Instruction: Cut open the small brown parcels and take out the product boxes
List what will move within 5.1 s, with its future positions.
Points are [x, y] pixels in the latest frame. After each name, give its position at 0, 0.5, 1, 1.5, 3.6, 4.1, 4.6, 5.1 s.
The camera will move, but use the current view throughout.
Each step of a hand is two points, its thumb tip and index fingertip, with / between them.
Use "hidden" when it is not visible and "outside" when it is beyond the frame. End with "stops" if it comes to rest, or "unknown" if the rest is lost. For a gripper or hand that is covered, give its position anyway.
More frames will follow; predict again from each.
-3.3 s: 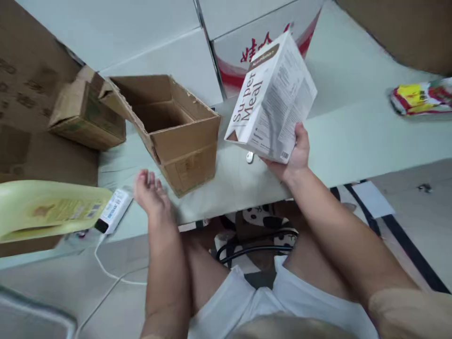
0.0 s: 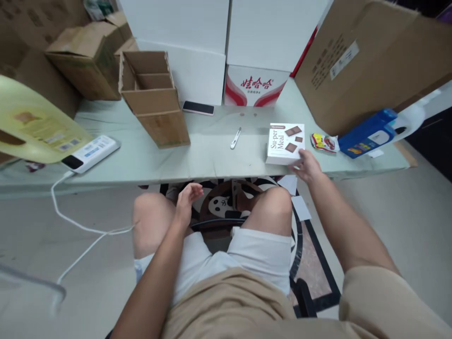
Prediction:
white Super Meal box: [286, 143] [288, 119] [290, 107] [289, 76] hidden hidden hidden hidden
open brown carton with green print: [154, 99] [154, 99] [154, 99] [154, 99] [261, 122] [305, 113] [289, 93] [289, 93]
left hand: [191, 185]/[199, 189] [208, 163]/[207, 155] [209, 165]/[209, 157] [211, 165]/[210, 156] [176, 130]/[176, 124] [186, 131]/[187, 127] [192, 127]/[196, 135] [182, 128]/[186, 139]
right hand: [298, 150]/[299, 146] [276, 141]/[282, 129] [284, 117]/[290, 109] [273, 130]/[277, 126] [292, 125]/[290, 121] [322, 120]/[327, 120] [280, 107]/[285, 103] [253, 147]/[258, 145]

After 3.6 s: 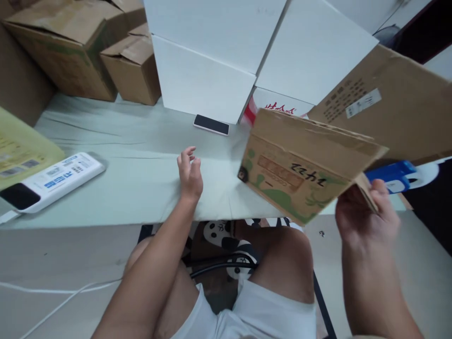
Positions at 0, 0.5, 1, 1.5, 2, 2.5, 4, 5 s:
open brown carton with green print: [307, 168] [337, 154] [313, 126] stops
silver utility knife: [255, 167] [255, 167] [255, 167] [255, 167] [226, 150] [119, 70] [284, 200] [318, 168]
small plain brown parcel: [132, 68] [132, 68] [132, 68] [132, 68] [132, 68] [126, 72] [191, 168] [243, 175]
left hand: [197, 158]/[195, 149] [207, 159]/[207, 152] [215, 155]/[216, 163] [207, 159]/[208, 172] [156, 155]/[168, 169] [149, 155]/[160, 165] [137, 151]/[139, 141] [221, 162]/[215, 152]
right hand: [364, 190]/[365, 186] [361, 169]/[366, 169] [304, 139]/[307, 135] [274, 180]/[277, 176] [227, 157]/[229, 158] [117, 79]/[121, 69] [269, 188]/[263, 184] [302, 170]/[303, 162]

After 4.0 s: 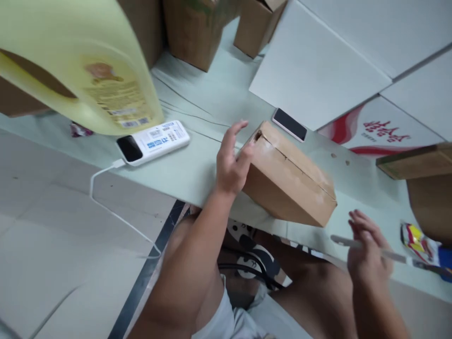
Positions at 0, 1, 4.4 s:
silver utility knife: [385, 253] outside [367, 204]
small plain brown parcel: [290, 174] [327, 197] [322, 187]
left hand: [253, 139]/[249, 126] [327, 179]/[312, 161] [342, 186]/[316, 178]
right hand: [361, 227]/[349, 217] [437, 231]/[442, 220] [353, 204]/[356, 201]

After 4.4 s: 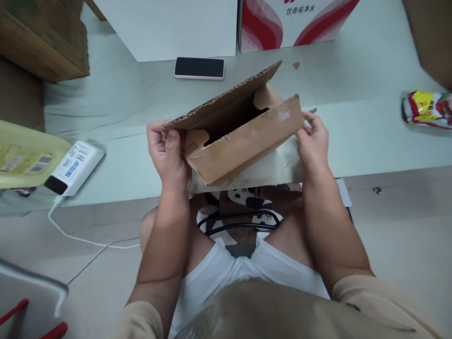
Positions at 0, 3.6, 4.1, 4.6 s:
small plain brown parcel: [233, 127] hidden hidden [218, 122]
yellow snack box: hidden hidden [267, 117] [276, 107]
right hand: [293, 122]/[300, 115] [251, 150]/[227, 158] [277, 136]/[254, 132] [295, 128]/[269, 123]

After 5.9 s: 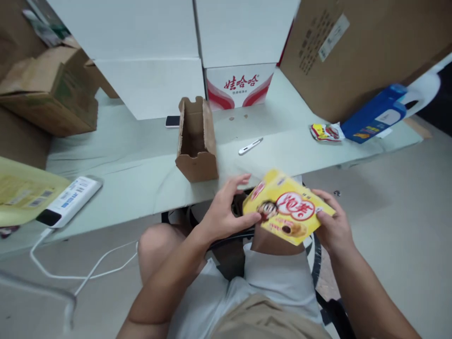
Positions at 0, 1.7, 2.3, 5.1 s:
yellow snack box: [286, 207] [299, 135] [299, 135] hidden
left hand: [261, 218]/[256, 184] [228, 184]/[224, 192] [235, 186]/[225, 191] [182, 185]/[177, 200]
right hand: [310, 209]/[311, 193] [307, 151]/[311, 148] [282, 138]/[289, 131] unknown

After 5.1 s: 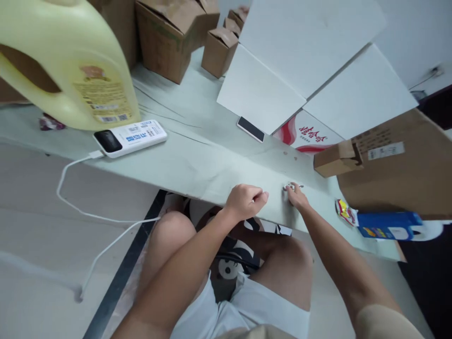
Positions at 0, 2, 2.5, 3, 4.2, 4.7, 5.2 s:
silver utility knife: hidden [320, 189] [299, 177] hidden [360, 206] [375, 205] [413, 210]
taped brown coconut parcel: [173, 36] hidden [230, 142] [274, 166] [307, 185] [310, 184] [332, 190]

